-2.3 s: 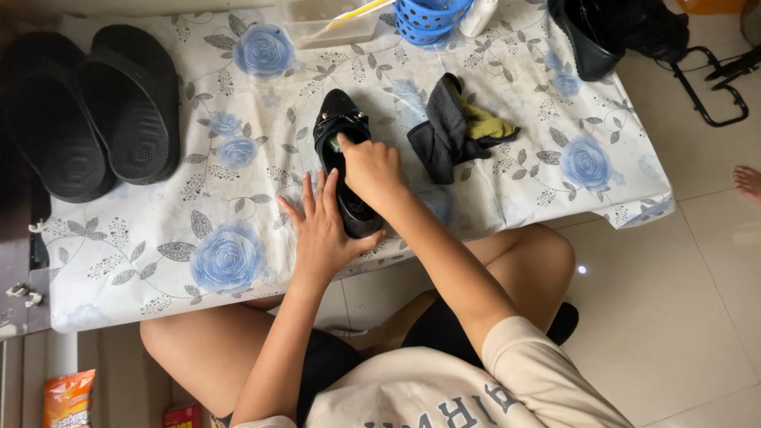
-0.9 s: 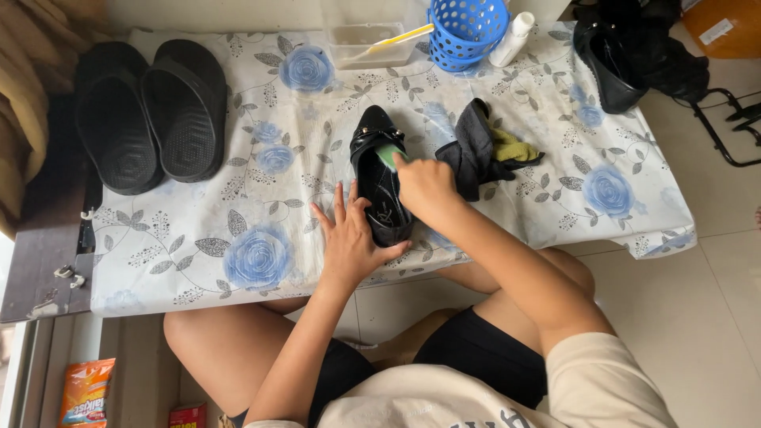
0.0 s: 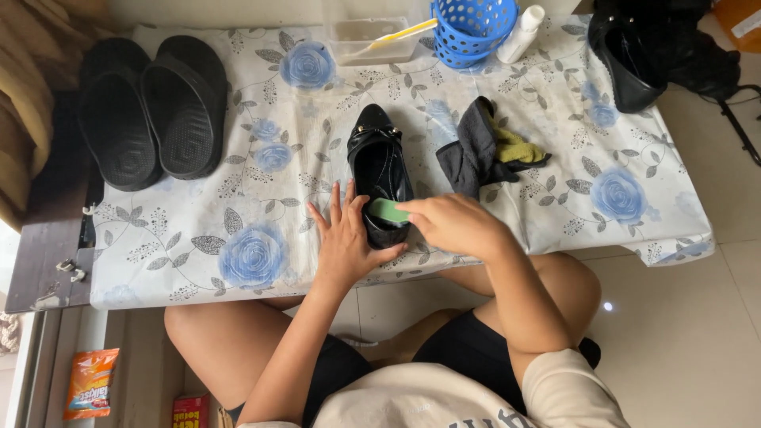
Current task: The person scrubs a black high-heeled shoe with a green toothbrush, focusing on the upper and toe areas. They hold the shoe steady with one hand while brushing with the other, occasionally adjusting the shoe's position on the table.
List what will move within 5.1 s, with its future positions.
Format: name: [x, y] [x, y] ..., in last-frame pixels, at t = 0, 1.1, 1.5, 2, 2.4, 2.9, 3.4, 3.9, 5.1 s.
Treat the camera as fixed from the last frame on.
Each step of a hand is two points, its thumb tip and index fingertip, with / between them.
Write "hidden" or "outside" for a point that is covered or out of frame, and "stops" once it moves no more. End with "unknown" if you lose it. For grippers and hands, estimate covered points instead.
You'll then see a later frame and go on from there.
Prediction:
green brush with white bristles: [400, 214] [391, 225] [393, 223] [410, 182] [382, 205] [375, 186] [374, 180] [385, 161] [411, 216]
left hand: [407, 248]/[367, 200] [386, 246]/[371, 199] [403, 253]/[370, 201] [407, 247]/[366, 197] [404, 250]/[356, 184] [401, 252]/[357, 184] [401, 250]/[358, 187] [406, 247]/[358, 182] [408, 248]/[374, 208]
right hand: [416, 217]/[401, 212] [395, 269]/[372, 252] [393, 252]/[384, 244] [417, 188]/[404, 173] [403, 225]/[379, 211] [381, 203]/[372, 186] [378, 201]/[370, 181] [402, 180]/[387, 165] [411, 240]/[419, 236]

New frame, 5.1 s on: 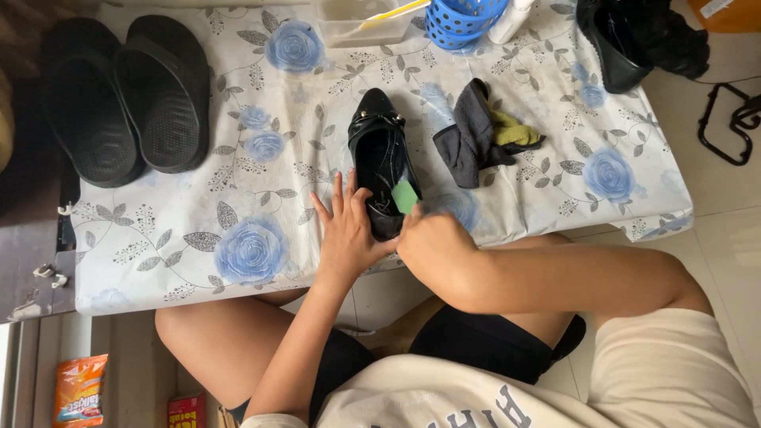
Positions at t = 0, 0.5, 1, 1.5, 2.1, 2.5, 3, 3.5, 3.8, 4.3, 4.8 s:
green brush with white bristles: [408, 204] [408, 186] [403, 177] [394, 187] outside [377, 7] [388, 17] [398, 25] [414, 30] [401, 189] [399, 196]
left hand: [405, 237]/[369, 197] [402, 243]/[372, 202] [405, 241]/[371, 201] [402, 240]/[369, 200] [399, 229]/[361, 183] [402, 223]/[365, 178] [403, 221]/[363, 180] [403, 220]/[361, 178] [404, 220]/[366, 176] [404, 224]/[364, 183] [404, 223]/[363, 186]
right hand: [408, 229]/[416, 225] [410, 205]/[406, 195] [422, 199]/[405, 179] [424, 211]/[400, 195] [406, 2]/outside [378, 8]/outside [398, 27]/[393, 8] [412, 60]/[412, 35] [432, 71]/[429, 53] [413, 211]/[402, 193] [410, 211]/[403, 204]

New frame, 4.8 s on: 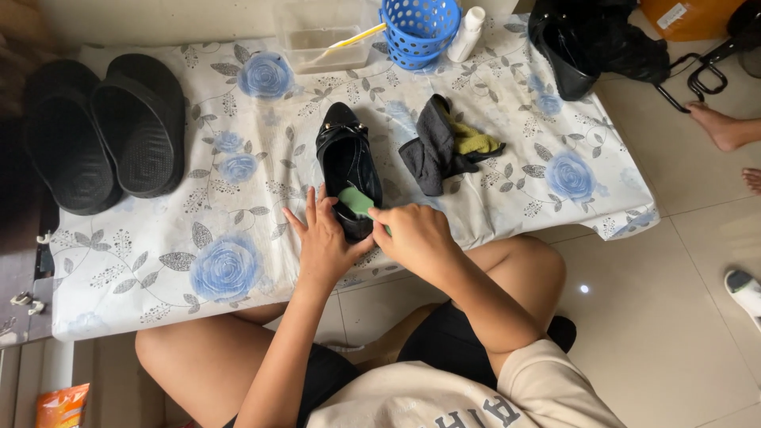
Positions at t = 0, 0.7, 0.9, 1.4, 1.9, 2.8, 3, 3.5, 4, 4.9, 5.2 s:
green brush with white bristles: [369, 209] [337, 162] [355, 218] [362, 226] [362, 218] [365, 198] [357, 146] [359, 148] [366, 177] [361, 212] [348, 158]
left hand: [378, 236]/[335, 204] [377, 235]/[336, 202] [378, 244]/[334, 195] [378, 244]/[324, 189] [381, 246]/[338, 183] [378, 240]/[343, 199] stops
right hand: [380, 222]/[373, 216] [341, 172]/[343, 168] [365, 233]/[380, 243] [375, 234]/[389, 250] [374, 232]/[389, 233] [376, 212]/[381, 208] [357, 151]/[366, 159] [359, 151]/[370, 165] [378, 190]/[385, 189] [374, 229]/[380, 225] [358, 167]/[359, 163]

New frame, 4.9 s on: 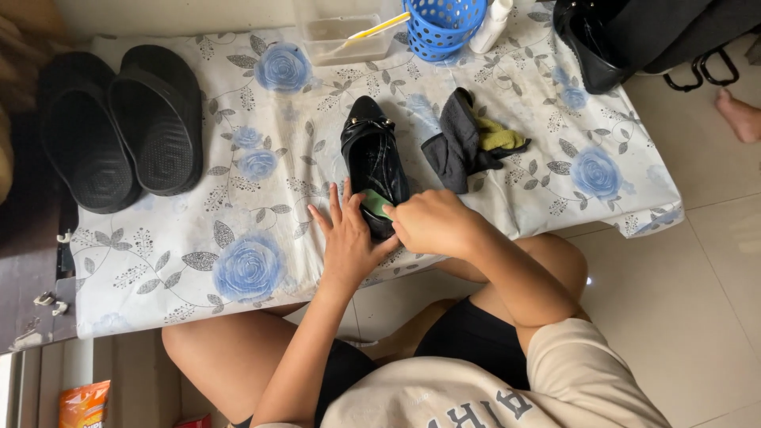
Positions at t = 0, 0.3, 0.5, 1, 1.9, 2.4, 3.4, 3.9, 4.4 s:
green brush with white bristles: [383, 209] [368, 153] [391, 212] [409, 208] [376, 168] [365, 168] [365, 158] [365, 159] [373, 148]
left hand: [401, 235]/[364, 200] [402, 233]/[366, 196] [401, 234]/[365, 192] [406, 238]/[359, 180] [404, 233]/[368, 197] [404, 233]/[365, 196] stops
right hand: [397, 227]/[401, 222] [380, 162]/[379, 157] [404, 230]/[398, 219] [420, 218]/[403, 205] [374, 185]/[374, 159] [364, 196]/[361, 162] [367, 178]/[366, 174] [369, 183]/[367, 173] [374, 170]/[378, 165]

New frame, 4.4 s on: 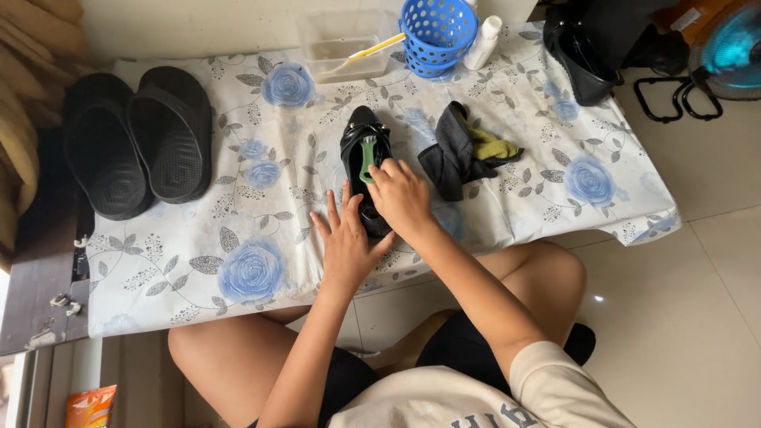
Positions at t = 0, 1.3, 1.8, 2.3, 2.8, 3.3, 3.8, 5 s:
green brush with white bristles: [367, 157] [386, 169] [389, 166] [363, 178] [363, 158] [362, 146] [356, 150] [360, 184]
right hand: [369, 177]/[373, 172] [389, 192]/[392, 186] [404, 188]/[406, 185] [377, 197]/[373, 185] [378, 170]/[366, 159] [376, 158]/[369, 147] [361, 160]/[365, 151] [365, 199]/[370, 195]

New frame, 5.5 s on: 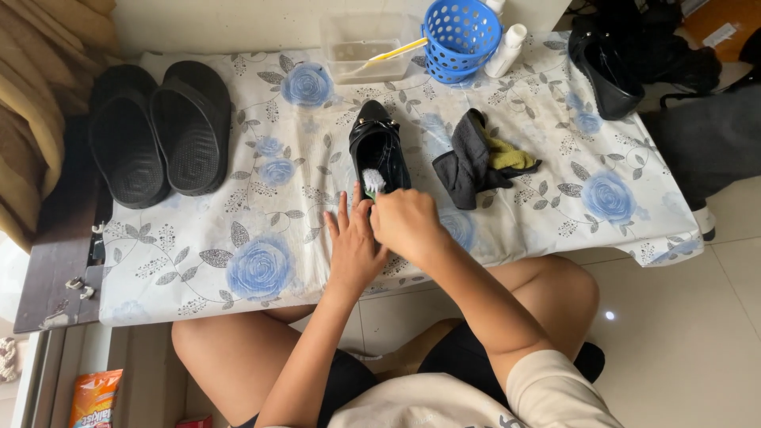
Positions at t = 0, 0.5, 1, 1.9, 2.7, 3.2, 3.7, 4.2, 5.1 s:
green brush with white bristles: [377, 194] [390, 183] [381, 154] [386, 148] [378, 145] [379, 141] [377, 150] [380, 157] [393, 157]
right hand: [377, 211]/[386, 210] [391, 197]/[399, 199] [383, 170]/[386, 160] [386, 151]/[392, 171] [384, 160]/[382, 148] [382, 154]/[387, 146] [379, 161]/[383, 166] [387, 167]/[383, 158] [396, 168]/[396, 160]

